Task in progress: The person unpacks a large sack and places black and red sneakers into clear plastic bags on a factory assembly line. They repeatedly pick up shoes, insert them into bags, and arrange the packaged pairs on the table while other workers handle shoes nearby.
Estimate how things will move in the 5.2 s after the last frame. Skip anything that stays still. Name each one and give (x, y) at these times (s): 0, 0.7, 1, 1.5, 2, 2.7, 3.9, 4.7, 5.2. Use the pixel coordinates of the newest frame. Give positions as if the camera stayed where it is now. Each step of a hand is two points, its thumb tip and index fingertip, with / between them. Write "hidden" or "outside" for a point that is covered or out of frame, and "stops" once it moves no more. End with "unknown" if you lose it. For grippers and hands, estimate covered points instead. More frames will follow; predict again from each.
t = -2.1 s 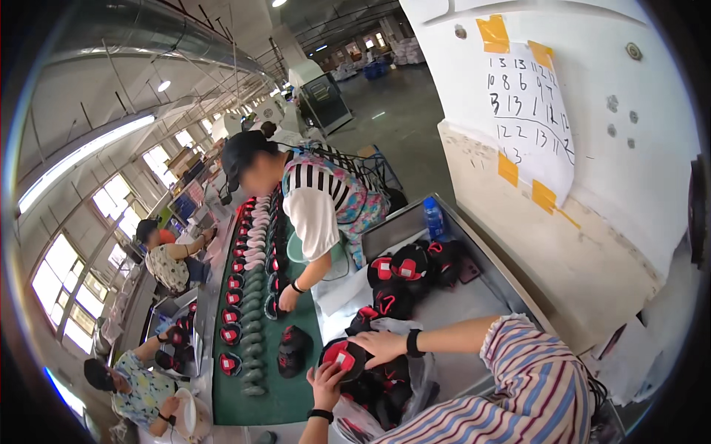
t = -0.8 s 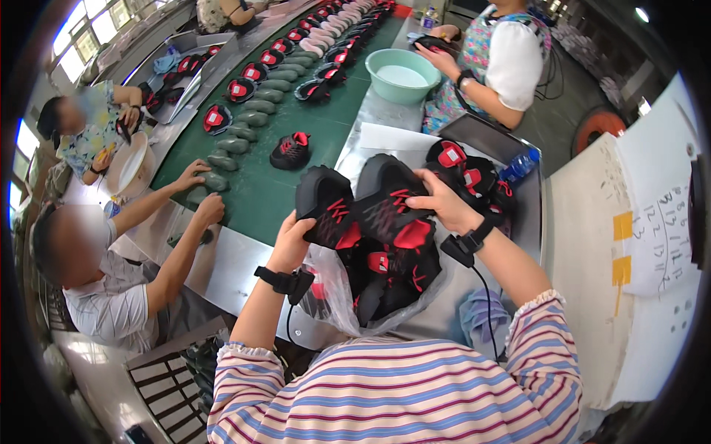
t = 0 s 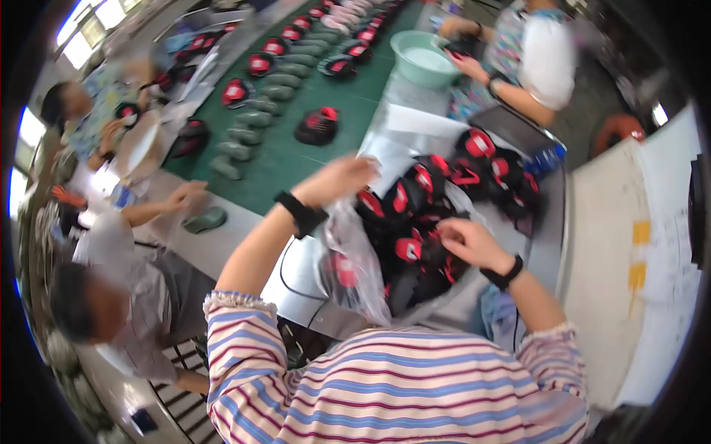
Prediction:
black and red shoe upper: hidden (423, 178) (409, 192) (407, 257) (380, 205) (378, 195) (188, 130) hidden hidden
black and red shoe upper: hidden hidden hidden hidden (395, 272) (399, 228) (330, 129) stops
black and red shoe upper: hidden hidden hidden hidden hidden hidden (373, 214) (353, 241) (354, 228)
black and red shoe upper: hidden hidden hidden hidden hidden hidden (438, 274) (420, 246) (464, 242)
left hand: (355, 177)/(354, 166) (406, 194)/(408, 160) (395, 198)/(370, 150) (349, 216)/(394, 222) (346, 206)/(352, 193) (371, 214)/(356, 173) (364, 220)/(360, 205) (342, 231)/(341, 219) (346, 222)/(346, 219)
right hand: (448, 245)/(443, 229) (450, 279)/(441, 262) (467, 254)/(462, 222) (413, 256)/(420, 200) (454, 290)/(450, 294) (433, 215)/(411, 189) (444, 284)/(433, 258) (435, 237)/(433, 218) (494, 248)/(473, 217)

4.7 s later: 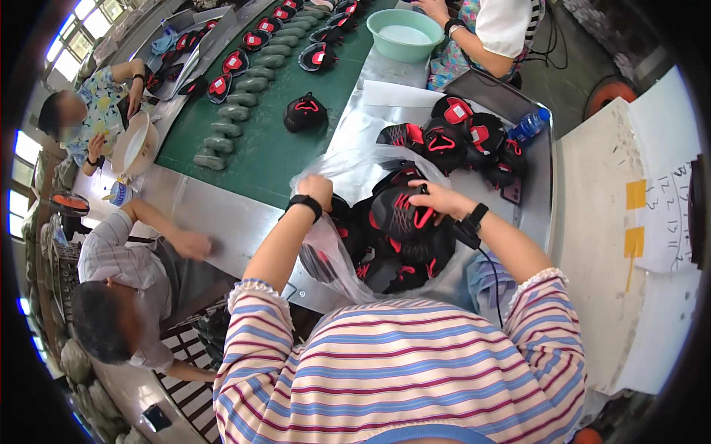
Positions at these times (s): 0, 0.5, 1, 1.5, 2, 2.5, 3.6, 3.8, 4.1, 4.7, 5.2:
black and red shoe upper: (339, 213) (331, 193) (339, 172) (332, 159) (315, 160) (176, 137) (176, 137) (176, 137) (176, 137) (176, 137) hidden
black and red shoe upper: (402, 213) (444, 205) (379, 180) (438, 186) (340, 159) (174, 121) (174, 121) (174, 121) (174, 121) hidden hidden
black and red shoe upper: hidden hidden hidden hidden hidden (417, 242) (428, 250) (433, 265) (443, 274) (490, 282) (490, 282)
black and red shoe upper: hidden hidden hidden hidden hidden hidden hidden hidden (446, 231) (462, 221) (376, 187)
left hand: (325, 202)/(324, 190) (318, 184)/(317, 180) (327, 180)/(344, 169) (291, 172)/(307, 159) (288, 159)/(280, 152) (193, 114)/(186, 112) (398, 233)/(397, 225) (394, 242)/(406, 221) (419, 256)/(444, 208) (444, 220)/(452, 197) (369, 215)/(386, 180)
right hand: (412, 199)/(412, 183) (470, 205)/(449, 177) (403, 179)/(384, 174) (470, 170)/(434, 164) (375, 201)/(372, 144) (423, 221)/(414, 198) (438, 241)/(436, 213) (456, 261)/(451, 237) (466, 272)/(462, 259) (502, 262)/(506, 228) (433, 221)/(418, 181)

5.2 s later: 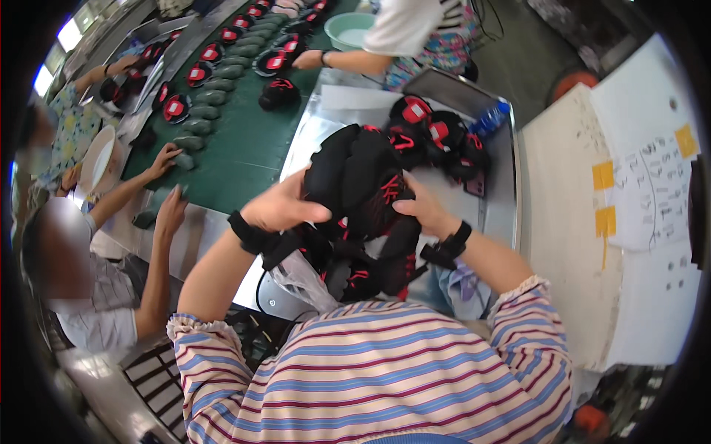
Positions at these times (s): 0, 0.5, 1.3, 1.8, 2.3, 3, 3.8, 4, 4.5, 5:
clear plastic bag: (328, 266) (328, 266) (328, 266) (328, 266) (326, 242) (315, 250) stops
black and red shoe upper: (339, 178) (286, 188) (213, 151) (138, 165) stops
black and red shoe upper: (375, 186) (322, 191) (263, 117) stops
black and red shoe upper: hidden hidden hidden hidden (288, 255) (304, 231) (306, 238) (275, 225) (289, 224) (263, 213)
black and red shoe upper: hidden hidden hidden hidden hidden hidden (341, 232) (366, 249) (336, 252) (307, 284)
left hand: (332, 200)/(348, 170) (268, 177)/(268, 156) (191, 153)/(191, 166) (234, 176)/(240, 167) (265, 286)/(261, 248) (286, 225)/(300, 207) (284, 209)/(285, 190) (301, 227)/(301, 205) (311, 226)/(314, 207) (310, 226)/(311, 204)
right hand: (398, 208)/(381, 172) (320, 193)/(325, 163) (347, 168)/(344, 162) (336, 246)/(333, 237) (330, 293)/(318, 282) (366, 294)/(351, 272) (353, 242)/(333, 187) (399, 236)/(371, 186) (356, 245)/(336, 222) (358, 284)/(358, 287)

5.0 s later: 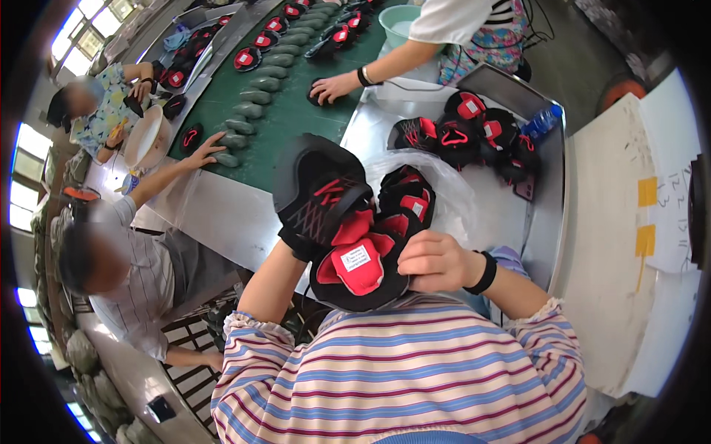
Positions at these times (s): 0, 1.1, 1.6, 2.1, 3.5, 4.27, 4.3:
black and red shoe upper: (322, 191) (287, 173) (271, 178) (181, 119) stops
black and red shoe upper: (361, 266) (379, 166) (360, 137) (369, 124) stops
black and red shoe upper: hidden (391, 266) (391, 266) (391, 266) (392, 269) (377, 257) (375, 260)
left hand: (374, 209)/(377, 187) (269, 184)/(267, 173) (264, 191)/(262, 185) (195, 137)/(196, 136) (371, 292)/(362, 254) (378, 246)/(389, 229) (373, 247)/(384, 231)
right hand: (414, 272)/(415, 274) (390, 144)/(387, 133) (362, 108)/(361, 104) (364, 173)/(360, 161) (449, 194)/(454, 164) (372, 187)/(372, 160) (370, 209)/(368, 184)

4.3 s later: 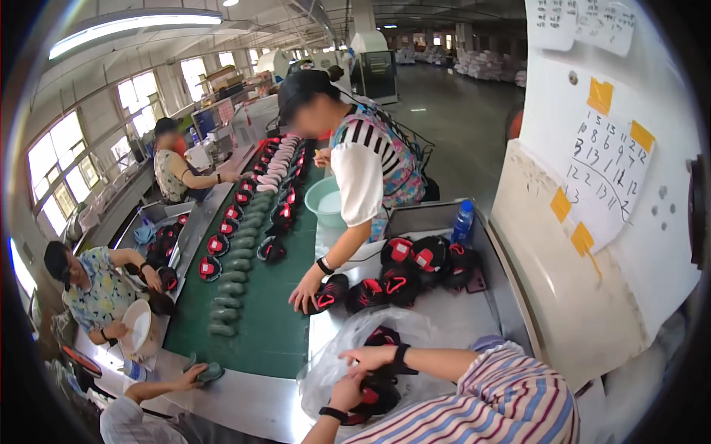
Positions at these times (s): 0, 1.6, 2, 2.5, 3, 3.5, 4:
black and red shoe upper: (372, 397) (305, 343) (314, 396) (288, 382) (318, 391) (300, 315) (296, 296)
black and red shoe upper: hidden (340, 388) (398, 357) (398, 344) (360, 380) (297, 326) (253, 332)
left hand: (366, 388)/(370, 373) (340, 365)/(340, 357) (301, 379)/(305, 371) (299, 361)/(303, 360) (330, 380)/(330, 367) (348, 378)/(352, 375) (379, 372)/(365, 354)
right hand: (352, 362)/(343, 344) (351, 366)/(345, 355) (391, 316)/(373, 336) (383, 330)/(372, 335) (345, 352)/(336, 365) (306, 301)/(314, 297) (404, 350)/(401, 343)

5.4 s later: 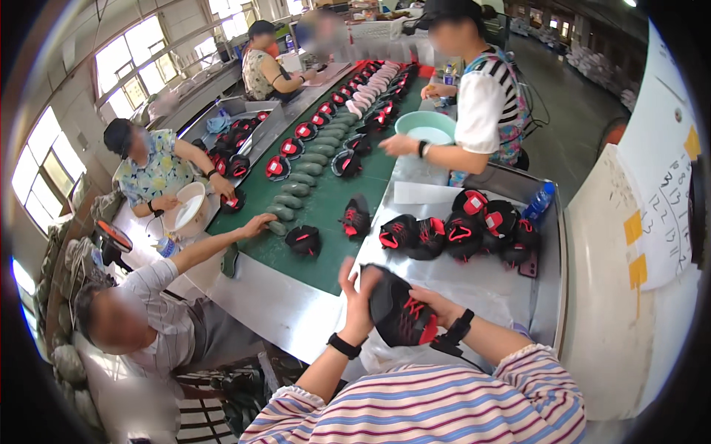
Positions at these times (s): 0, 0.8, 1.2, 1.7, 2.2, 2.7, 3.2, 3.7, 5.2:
clear plastic bag: (417, 339) (417, 339) (417, 339) (417, 339) (417, 339) (410, 323) (427, 325) (513, 424) outside
black and red shoe upper: (398, 307) (348, 275) (367, 278) (335, 256) (326, 260) (336, 258) (336, 258) hidden hidden
black and red shoe upper: hidden (390, 324) (384, 315) (394, 316) (381, 263) (357, 231) (357, 231) hidden hidden
left hand: (380, 293)/(373, 272) (316, 285)/(336, 274) (331, 302)/(364, 288) (323, 276)/(330, 264) (323, 272)/(320, 261) (365, 337)/(359, 314) (414, 356)/(420, 326) (475, 420)/(494, 405) unknown
right hand: (408, 293)/(395, 284) (408, 328)/(413, 317) (403, 322)/(404, 311) (418, 321)/(419, 310) (395, 249)/(390, 245) (423, 303)/(426, 283) (403, 365)/(411, 340) (457, 386)/(470, 359) (617, 424)/(621, 419)

